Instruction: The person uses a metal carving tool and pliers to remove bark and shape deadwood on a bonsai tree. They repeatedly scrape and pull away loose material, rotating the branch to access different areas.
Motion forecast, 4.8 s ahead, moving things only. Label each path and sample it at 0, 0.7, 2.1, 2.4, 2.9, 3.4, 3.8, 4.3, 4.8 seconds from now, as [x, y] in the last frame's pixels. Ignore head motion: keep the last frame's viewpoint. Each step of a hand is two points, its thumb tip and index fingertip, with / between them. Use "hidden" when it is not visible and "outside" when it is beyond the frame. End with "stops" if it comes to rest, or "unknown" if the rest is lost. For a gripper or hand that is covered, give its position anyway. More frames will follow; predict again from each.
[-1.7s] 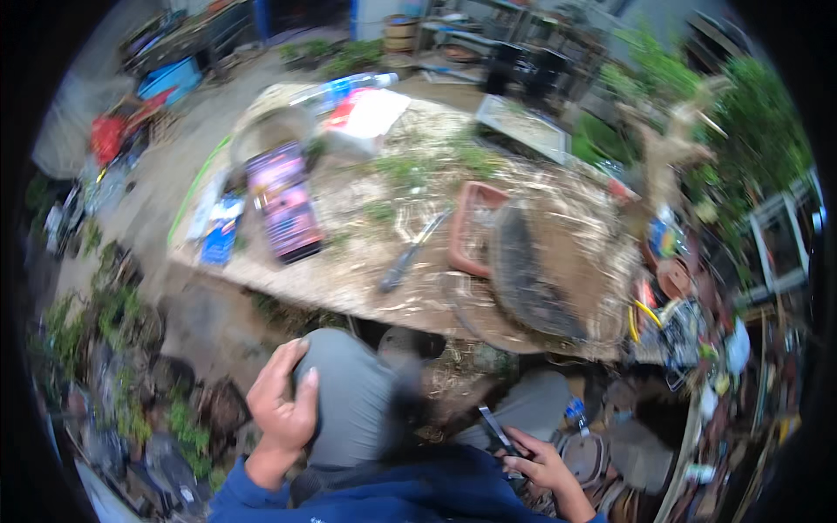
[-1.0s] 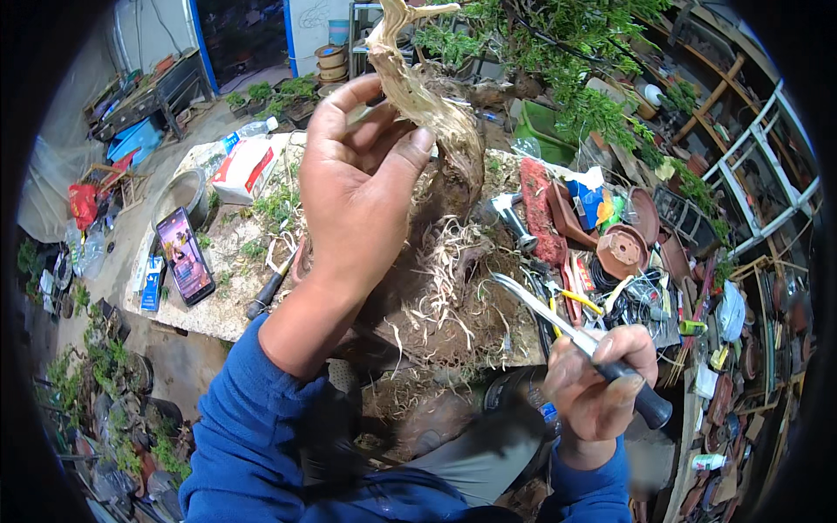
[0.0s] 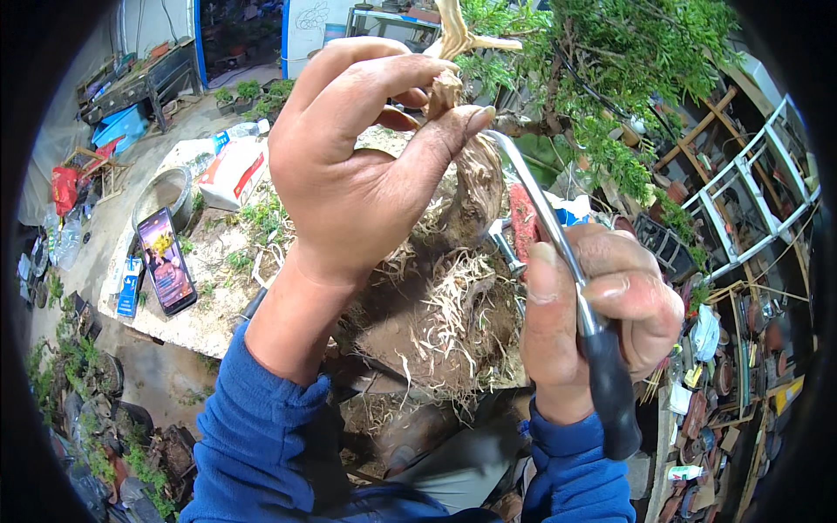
metal carving tool with black handle: [586, 314] [480, 292] [454, 310] [463, 313] [471, 329] [511, 362] [539, 289] [504, 278] [492, 284]
juniper bonsai with deadwood in a black pot: [479, 203] [496, 175] [500, 166] [491, 179] [482, 182] [477, 201] [476, 188] [485, 160] [486, 155]
left hand: [448, 111]/[436, 61] [468, 108]/[453, 81] [476, 118]/[439, 91] [451, 121]/[448, 84] [463, 169]/[436, 84] [434, 219]/[421, 97] [425, 147]/[422, 86] [463, 118]/[444, 85] [464, 111]/[441, 85]
right hand: [506, 285]/[582, 280] [444, 232]/[461, 199] [434, 222]/[433, 184] [446, 235]/[454, 210] [447, 271]/[455, 252] [471, 322]/[487, 303] [474, 225]/[504, 200] [448, 211]/[460, 183] [452, 202]/[461, 179]

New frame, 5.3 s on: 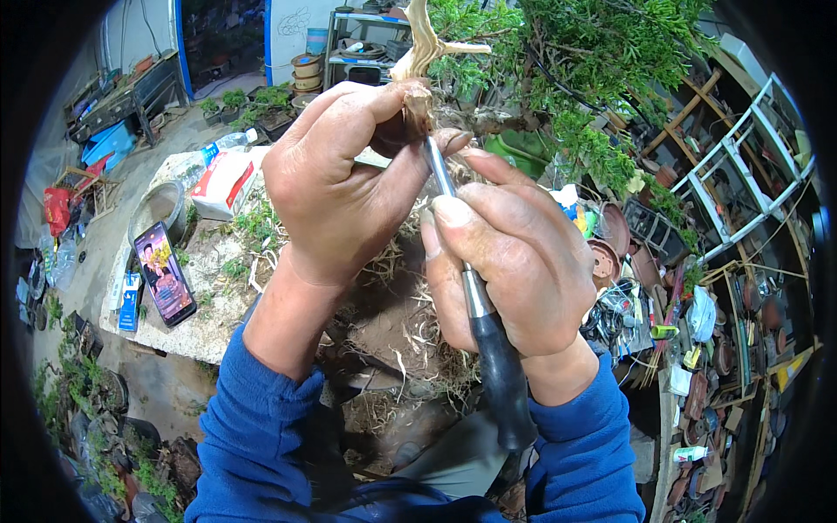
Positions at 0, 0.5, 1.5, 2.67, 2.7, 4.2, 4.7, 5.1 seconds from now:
metal carving tool with black handle: [476, 290] [517, 321] [496, 263] [481, 290] [480, 291] [484, 273] [469, 281] [474, 290]
juniper bonsai with deadwood in a black pot: [458, 173] [461, 186] [436, 175] [451, 168] [451, 169] [455, 146] [454, 154] [460, 164]
left hand: [439, 131]/[421, 92] [452, 185]/[413, 73] [422, 112]/[416, 79] [442, 140]/[409, 86] [443, 142]/[411, 86] [432, 120]/[411, 87] [448, 125]/[405, 95] [440, 144]/[404, 82]
right hand: [431, 233]/[443, 207] [472, 272]/[486, 261] [435, 190]/[447, 178] [431, 222]/[447, 211] [434, 223]/[449, 212] [426, 204]/[439, 188] [420, 206]/[436, 187] [428, 221]/[446, 210]

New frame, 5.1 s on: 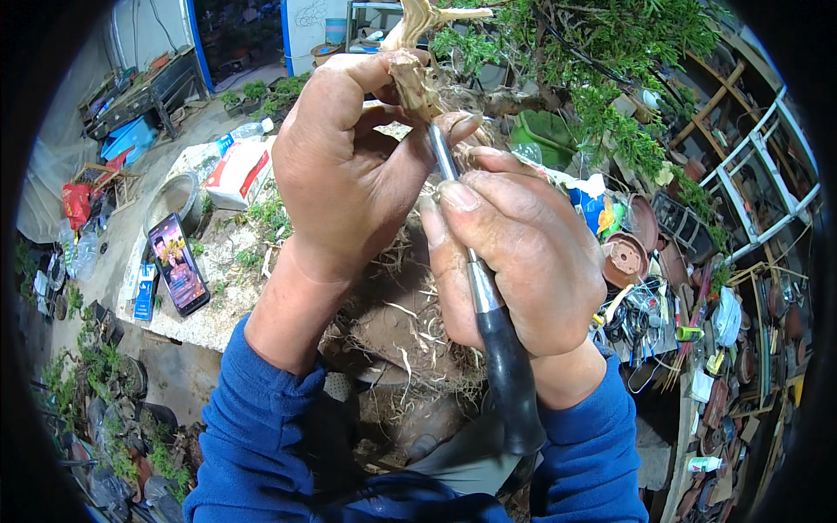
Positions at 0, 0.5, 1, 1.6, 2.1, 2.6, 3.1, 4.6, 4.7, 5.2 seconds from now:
metal carving tool with black handle: [483, 288] [527, 300] [519, 247] [523, 269] [532, 289] [540, 226] [531, 221] [543, 226] [542, 225] [488, 246]
juniper bonsai with deadwood in a black pot: [471, 146] [476, 162] [465, 133] [477, 147] [480, 161] [471, 136] [463, 129] [464, 137] [463, 131] [446, 118]
left hand: [449, 126]/[404, 59] [451, 153]/[392, 57] [439, 108]/[404, 63] [438, 131]/[393, 54] [439, 150]/[404, 60] [430, 119]/[405, 53] [428, 113]/[406, 44] [440, 136]/[416, 74] [464, 126]/[433, 72] [461, 119]/[426, 112]
right hand: [434, 210]/[448, 197] [475, 238]/[493, 225] [440, 184]/[459, 161] [458, 210]/[477, 187] [471, 222]/[496, 210] [463, 179]/[482, 152] [456, 173]/[470, 150] [490, 196]/[482, 164] [489, 194]/[484, 162] [468, 186]/[465, 159]

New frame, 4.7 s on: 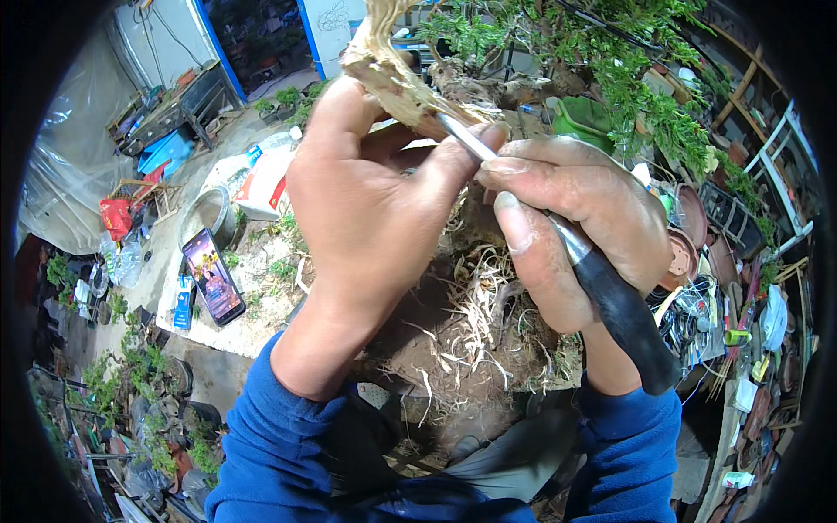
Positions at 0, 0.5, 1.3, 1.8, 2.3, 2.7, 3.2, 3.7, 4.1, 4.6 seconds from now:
metal carving tool with black handle: [572, 242] [502, 272] [570, 252] [414, 318] [521, 322] [602, 353] [594, 247] [564, 255] [585, 189] [695, 290]
juniper bonsai with deadwood in a black pot: [477, 131] [456, 118] [482, 130] [451, 104] [499, 150] [498, 178] [498, 186] [464, 124] [468, 128] [504, 178]
left hand: [477, 125]/[433, 67] [473, 118]/[431, 114] [485, 125]/[438, 107] [484, 125]/[444, 97] [491, 153]/[433, 93] [509, 184]/[433, 89] [489, 140]/[436, 102] [470, 120]/[448, 100] [493, 136]/[438, 112] [514, 205]/[445, 91]
right hand: [509, 205]/[497, 170] [479, 200]/[468, 170] [510, 204]/[502, 178] [425, 204]/[451, 222] [489, 251]/[495, 236] [558, 288]/[567, 264] [530, 202]/[522, 168] [464, 167]/[474, 150] [476, 155]/[497, 157] [639, 254]/[624, 232]

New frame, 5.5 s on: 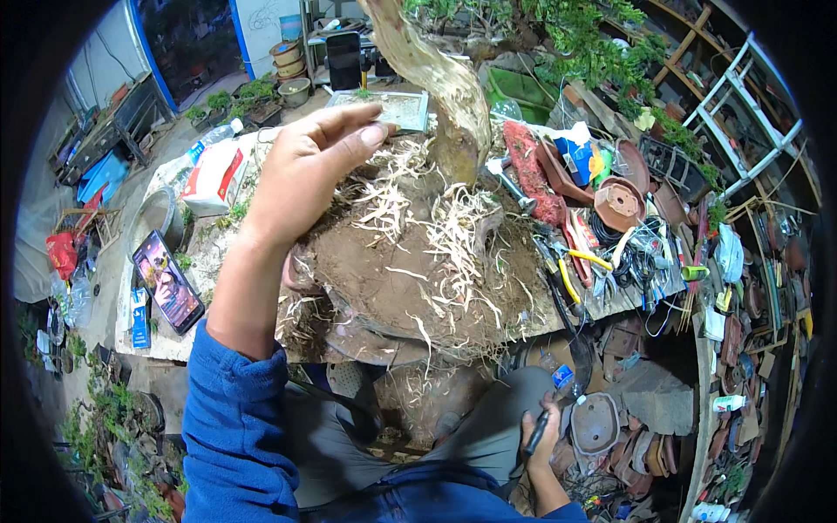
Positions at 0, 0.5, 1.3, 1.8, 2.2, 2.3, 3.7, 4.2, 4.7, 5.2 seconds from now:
metal carving tool with black handle: [538, 431] [531, 420] [610, 413] [635, 311] [584, 288] [567, 253] [609, 159] [553, 148] [661, 3] [675, 35]
juniper bonsai with deadwood in a black pot: [460, 154] [424, 130] [369, 115] [375, 125] [374, 111] [373, 108] [350, 156] [345, 133] [330, 153] [320, 157]
left hand: [377, 128]/[382, 112] [374, 183]/[326, 154] [386, 75]/outside [421, 57]/outside [373, 40]/outside [383, 34]/outside [455, 29]/outside [456, 31]/[469, 13] [467, 31]/[466, 22] [453, 31]/outside
right hand: [526, 414]/[544, 402] [518, 409]/[536, 393] [617, 422]/[584, 373] [600, 313]/[614, 230] [505, 248]/[532, 183] [485, 196]/[522, 128] [518, 70]/[537, 38] [482, 56]/[501, 16] outside outside/[541, 12]

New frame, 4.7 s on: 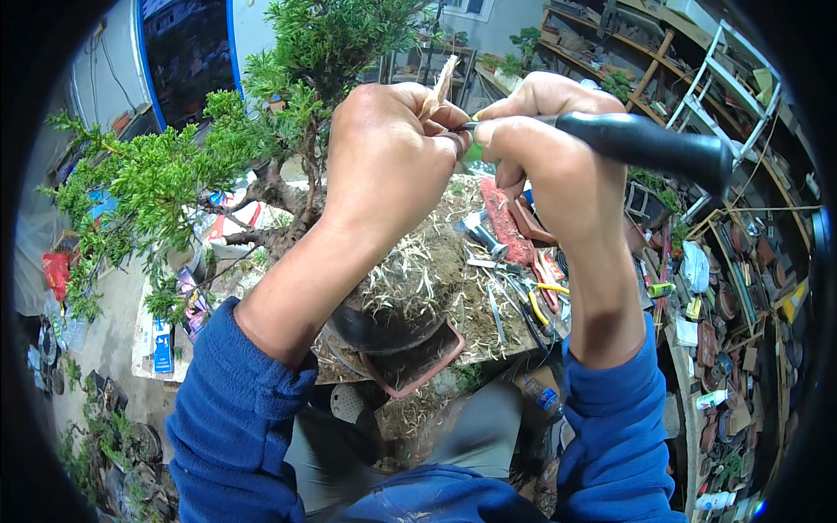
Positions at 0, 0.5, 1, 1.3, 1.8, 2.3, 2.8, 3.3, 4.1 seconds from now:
metal carving tool with black handle: [569, 126] [577, 144] [558, 218] [541, 212] [574, 160] [566, 177] [536, 229] [559, 188] [564, 296]
juniper bonsai with deadwood in a black pot: [366, 222] [360, 226] [364, 228] [366, 229] [359, 229] [360, 227] [363, 225] [353, 230] [364, 198]
left hand: [454, 140]/[453, 130] [446, 143]/[438, 115] [434, 183]/[441, 105] [456, 162]/[449, 121] [447, 139]/[444, 125] [444, 149]/[433, 98] [443, 157]/[446, 117] [438, 141]/[447, 132] [445, 208]/[397, 99]
right hand: [500, 126]/[487, 130] [512, 136]/[498, 141] [492, 194]/[487, 187] [485, 173]/[489, 154] [501, 144]/[494, 149] [504, 164]/[495, 160] [480, 183]/[487, 163] [491, 160]/[490, 154] [527, 261]/[525, 245]

